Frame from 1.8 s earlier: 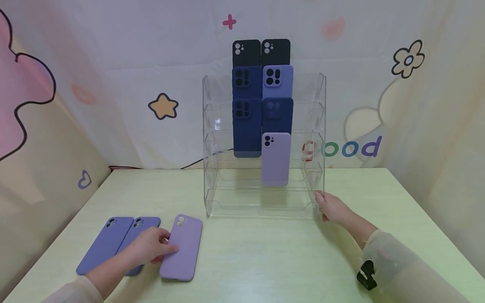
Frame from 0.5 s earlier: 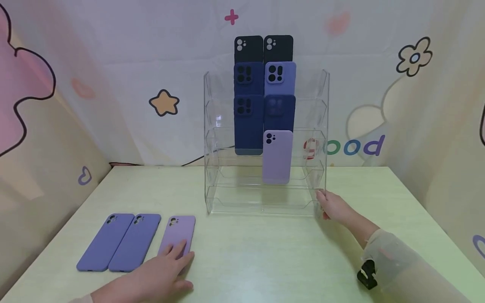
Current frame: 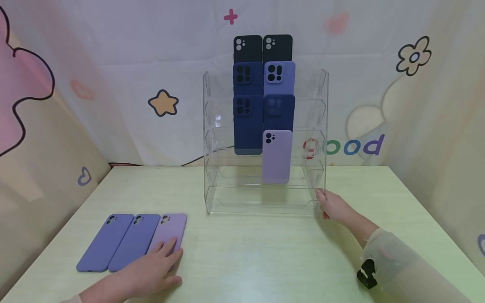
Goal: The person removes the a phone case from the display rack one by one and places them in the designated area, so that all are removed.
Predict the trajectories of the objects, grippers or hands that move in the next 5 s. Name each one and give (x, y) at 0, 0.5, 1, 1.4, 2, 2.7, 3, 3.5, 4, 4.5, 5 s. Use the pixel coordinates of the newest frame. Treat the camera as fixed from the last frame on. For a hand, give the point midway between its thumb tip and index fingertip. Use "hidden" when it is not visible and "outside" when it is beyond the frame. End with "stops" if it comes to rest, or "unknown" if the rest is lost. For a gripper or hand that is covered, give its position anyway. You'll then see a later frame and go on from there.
left hand: (190, 258) (194, 238) (216, 210) (230, 197) (243, 186) (252, 168) (254, 164) (259, 161) (266, 161) stops

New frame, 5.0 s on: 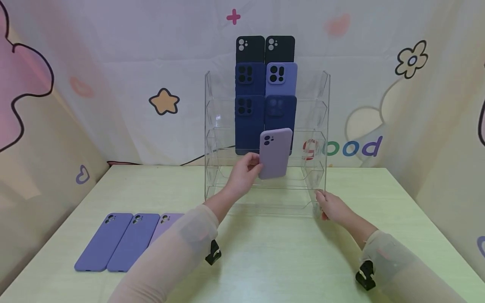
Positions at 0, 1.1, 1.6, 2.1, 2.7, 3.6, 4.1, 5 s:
light purple phone case: (275, 153) (269, 169) (265, 180) (254, 197) (234, 214) (212, 238) (206, 243) (202, 248)
left hand: (264, 162) (258, 175) (253, 185) (243, 201) (225, 217) (207, 237) (201, 242) (198, 240)
right hand: (314, 195) (314, 195) (312, 193) (314, 195) (310, 193) (314, 185) stops

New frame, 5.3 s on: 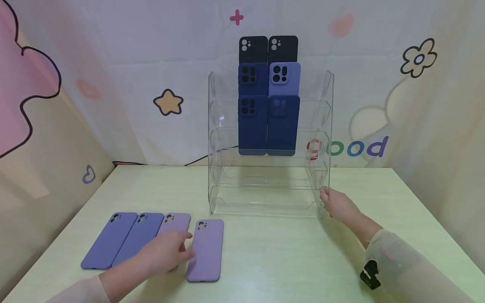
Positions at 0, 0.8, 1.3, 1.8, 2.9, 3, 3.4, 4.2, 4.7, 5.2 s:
light purple phone case: (206, 250) (202, 246) (199, 243) stops
left hand: (201, 242) (211, 282) (205, 278) (203, 267) (215, 192) (220, 188) (236, 170) (243, 130) stops

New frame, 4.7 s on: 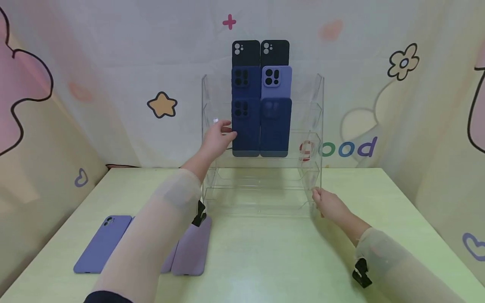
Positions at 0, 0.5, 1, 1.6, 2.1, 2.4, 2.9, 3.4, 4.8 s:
navy blue phone case: (246, 127) (246, 127) (246, 118) (237, 124) (234, 151) (235, 168) (237, 196) (235, 221) (226, 251)
left hand: (237, 128) (238, 128) (237, 121) (228, 129) (225, 153) (226, 167) (227, 191) (226, 212) (220, 232)

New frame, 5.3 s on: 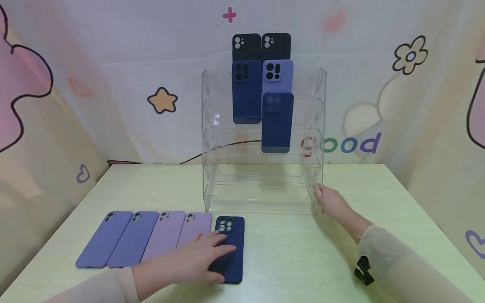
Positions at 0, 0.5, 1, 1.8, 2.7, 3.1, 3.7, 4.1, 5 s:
navy blue phone case: (277, 123) (277, 123) (277, 123) (277, 123) (277, 123) (275, 123) (276, 124) (277, 116) (286, 134)
left hand: (234, 254) (234, 255) (211, 174) (214, 183) (212, 185) (212, 185) (215, 162) stops
right hand: (311, 186) (312, 188) (311, 188) (316, 138) (290, 126) (286, 127) (287, 128) (288, 122) (297, 138)

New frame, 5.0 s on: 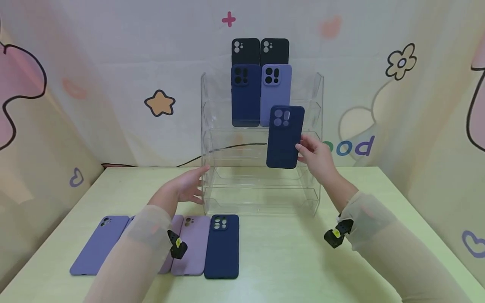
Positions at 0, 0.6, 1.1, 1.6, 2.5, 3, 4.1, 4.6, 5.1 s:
navy blue phone case: (285, 136) (281, 158) (279, 175) (272, 198) (267, 234) (265, 244) (260, 247) (257, 245) (257, 245)
right hand: (295, 141) (293, 160) (291, 175) (284, 194) (279, 228) (275, 236) (268, 244) (266, 246) (266, 210)

